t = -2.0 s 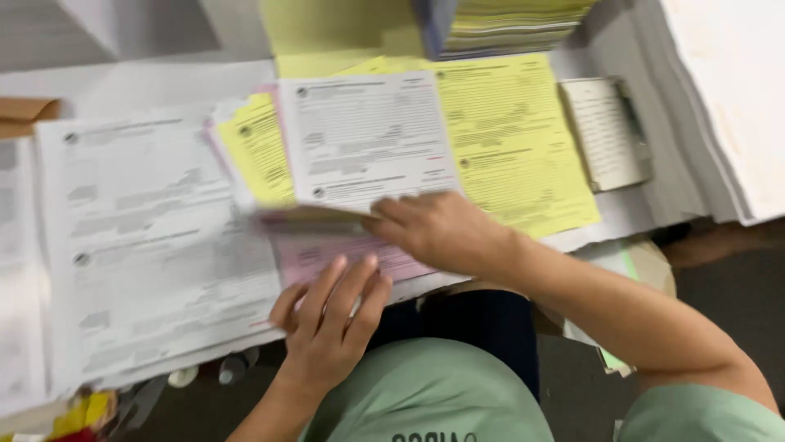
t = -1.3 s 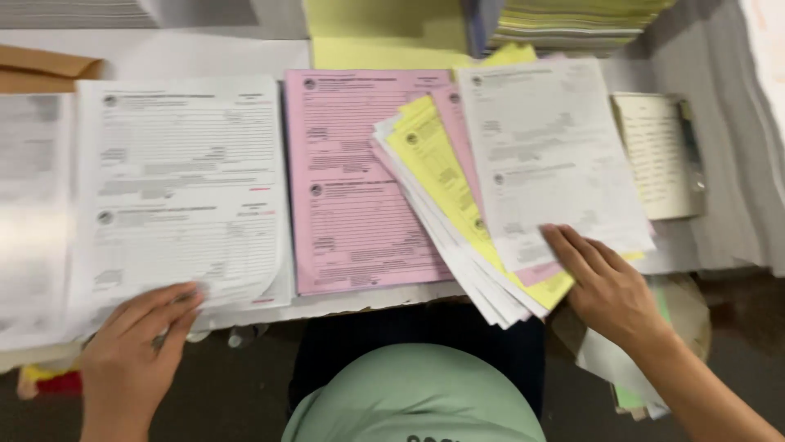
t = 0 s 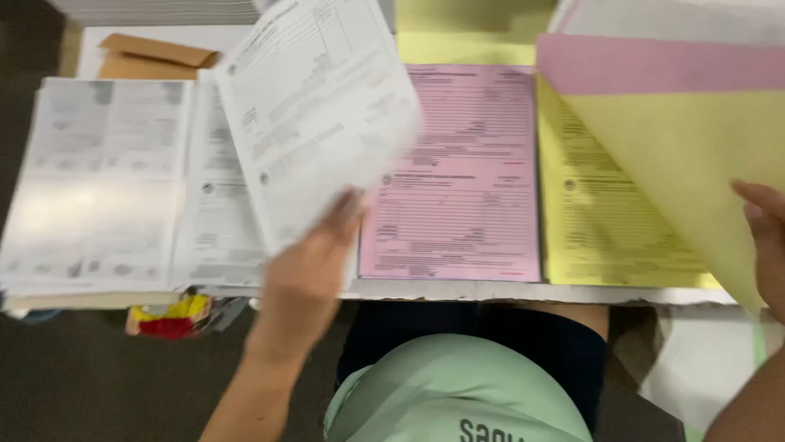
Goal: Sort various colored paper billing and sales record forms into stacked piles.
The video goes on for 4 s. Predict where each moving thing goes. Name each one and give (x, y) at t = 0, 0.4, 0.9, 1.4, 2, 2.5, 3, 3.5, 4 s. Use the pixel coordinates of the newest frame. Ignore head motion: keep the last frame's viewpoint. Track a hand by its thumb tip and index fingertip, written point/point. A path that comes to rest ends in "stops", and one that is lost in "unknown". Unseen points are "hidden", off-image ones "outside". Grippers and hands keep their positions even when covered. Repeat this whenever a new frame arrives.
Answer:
bundle of white, pink and yellow forms: (681, 135) (580, 75) (498, 122) (601, 100) (471, 158) (491, 161) outside (614, 180) (636, 161)
white invoice sheet: (319, 117) (471, 167) (455, 188) (451, 175) (407, 211) hidden hidden hidden hidden
white invoice sheet: (221, 196) (221, 196) (221, 196) (221, 196) (221, 196) (221, 196) (221, 196) (280, 163) (292, 160)
left hand: (337, 238)/(356, 208) (461, 275)/(467, 262) (454, 268)/(460, 260) (462, 271)/(461, 264) (476, 257)/(471, 250) (477, 261)/(485, 244) (470, 288)/(464, 245) (349, 271)/(341, 234) (275, 260)/(273, 246)
right hand: (756, 201)/(743, 185) (606, 222)/(629, 215) (543, 220)/(531, 190) (623, 186)/(614, 173) (495, 265)/(490, 229) (503, 254)/(496, 235) (775, 200)/(781, 169) (657, 315)/(649, 305) (671, 269)/(684, 263)

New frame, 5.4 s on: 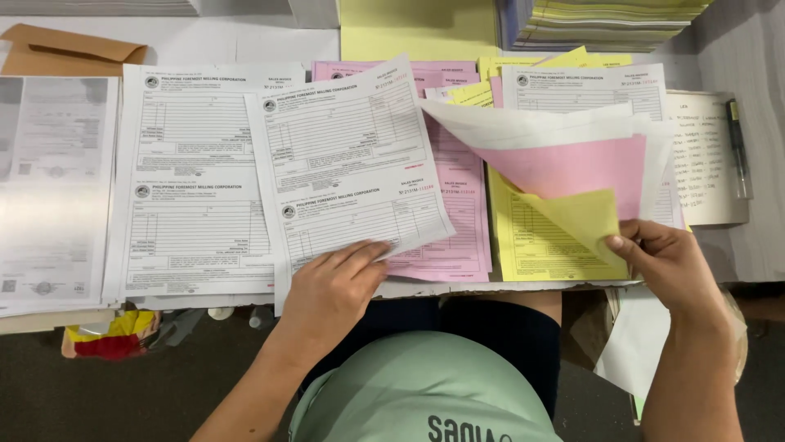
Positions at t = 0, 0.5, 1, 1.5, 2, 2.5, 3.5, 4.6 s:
bundle of white, pink and yellow forms: (564, 153) (554, 154) (551, 150) (547, 155) (550, 159) (561, 150) (596, 131) (650, 93)
white invoice sheet: (350, 178) (343, 162) (340, 153) (341, 172) (349, 179) (342, 185) (374, 159) (479, 167)
pink invoice sheet: (456, 203) (456, 203) (454, 216) (469, 212) (469, 212) (469, 212) (479, 175) hidden
left hand: (380, 275)/(381, 268) (388, 264)/(371, 256) (390, 250)/(372, 245) (379, 262)/(430, 215) (506, 300)/(552, 242) (485, 312)/(494, 262) (404, 285)/(407, 264) (519, 247)/(535, 218)
right hand: (608, 242)/(604, 238) (591, 236)/(596, 235) (586, 237)/(592, 233) (575, 236)/(583, 233) (565, 245)/(575, 238) (593, 228)/(603, 224) (632, 212)/(645, 209) (765, 163)/(782, 108)

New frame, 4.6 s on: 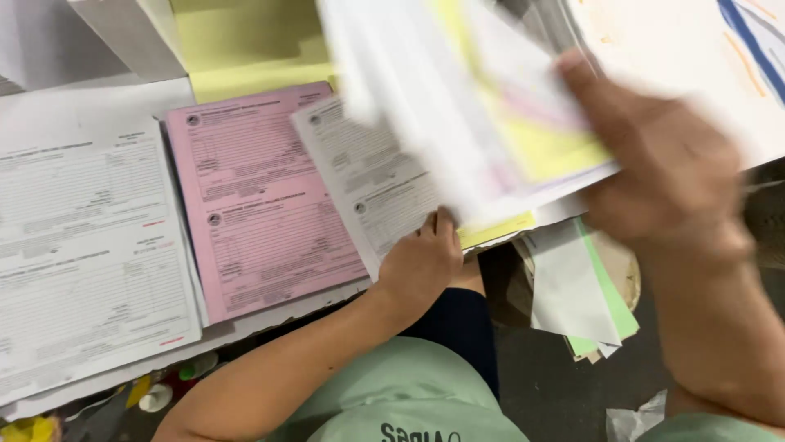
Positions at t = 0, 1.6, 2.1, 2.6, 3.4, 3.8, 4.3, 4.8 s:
bundle of white, pink and yellow forms: (472, 98) (376, 138) (345, 164) (381, 172) (380, 183) (369, 187) (362, 174) (364, 225)
left hand: (431, 248)/(438, 219) (174, 114)/(144, 109) (209, 210)/(56, 170) (266, 238)/(215, 219) (233, 238)/(202, 204) (246, 200)/(226, 151) (191, 248)/(174, 208) (246, 269)/(90, 208)

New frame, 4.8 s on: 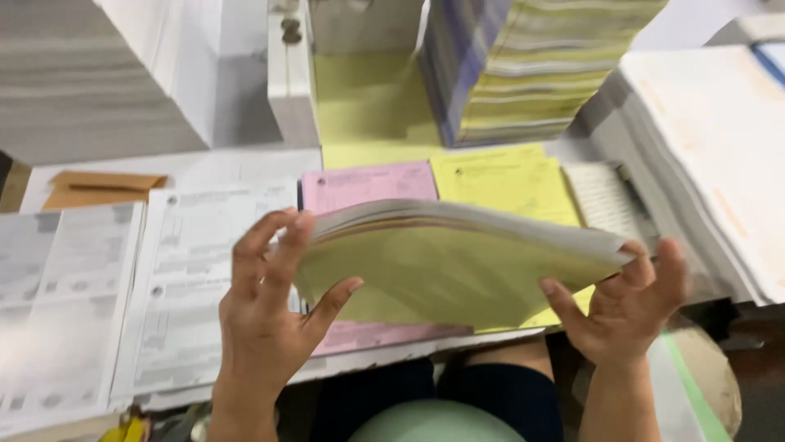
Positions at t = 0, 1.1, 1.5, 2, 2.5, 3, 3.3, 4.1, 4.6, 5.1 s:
bundle of white, pink and yellow forms: (454, 258) (450, 231) (458, 216) (475, 231) (449, 230) (520, 185) (486, 159) (481, 151) (429, 147) (384, 144)
left hand: (359, 283)/(291, 220) (361, 254)/(331, 229) (368, 257)/(344, 230) (349, 256)/(346, 236) (392, 216)/(381, 200) (369, 246)/(356, 218) (354, 234)/(341, 213) (415, 279)/(402, 240) (422, 282)/(414, 245) (424, 283)/(420, 255)
right hand: (550, 285)/(670, 245) (517, 276)/(586, 223) (515, 257)/(537, 233) (530, 255)/(544, 244) (543, 194)/(533, 182) (525, 226)/(623, 196) (508, 215)/(543, 188) (536, 119)/(548, 112) unknown

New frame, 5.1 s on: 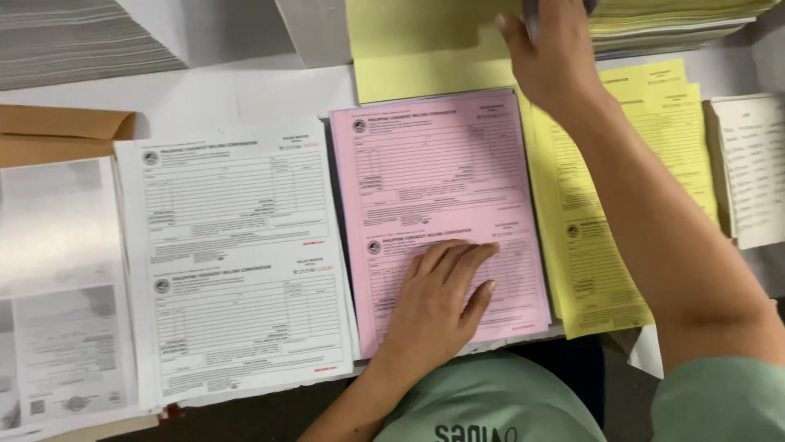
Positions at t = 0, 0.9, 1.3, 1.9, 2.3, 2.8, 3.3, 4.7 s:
white invoice sheet: (239, 260) (239, 260) (239, 260) (239, 260) (239, 260) (265, 237) (274, 241) (431, 174)
white invoice sheet: hidden hidden hidden hidden hidden (108, 159) (108, 159) (146, 304)
pink invoice sheet: (439, 219) (439, 219) (439, 219) (439, 219) (439, 219) (439, 219) (439, 219) (438, 260)
left hand: (493, 283)/(493, 243) (486, 268)/(451, 293) (485, 268)/(437, 296) (541, 370)/(523, 343) outside outside (275, 336)/(270, 307) (228, 334)/(233, 318)

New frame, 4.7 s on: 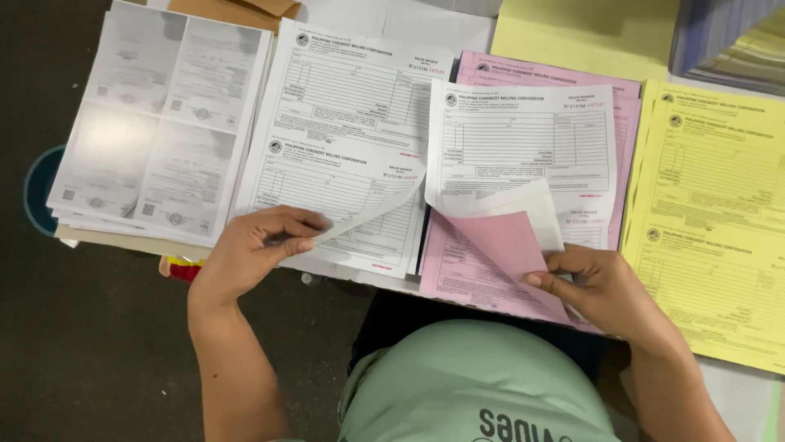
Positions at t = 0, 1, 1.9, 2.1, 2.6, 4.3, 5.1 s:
white invoice sheet: (521, 166) (611, 193) (700, 201) (698, 189) (687, 189) hidden (704, 174)
white invoice sheet: (343, 150) (406, 174) (583, 186) (592, 177) (592, 182) (721, 178) (611, 155)
pink invoice sheet: (503, 246) (750, 210) (744, 293) (751, 276) (769, 270) hidden outside
pink invoice sheet: (466, 273) (466, 273) (553, 256) (542, 236) (542, 234) hidden (630, 232)
yellow invoice sheet: (718, 233) (718, 233) (710, 303) (712, 294) (714, 285) hidden hidden
left hand: (312, 245)/(318, 234) (337, 206)/(357, 171) (516, 284)/(509, 274) (517, 277)/(495, 266) (524, 280)/(505, 261) (774, 260)/outside (523, 285)/(521, 236)
right hand: (532, 278)/(540, 283) (707, 317)/(699, 308) (745, 342)/(747, 324) (748, 329)/(751, 306) (737, 328)/(741, 308) unknown

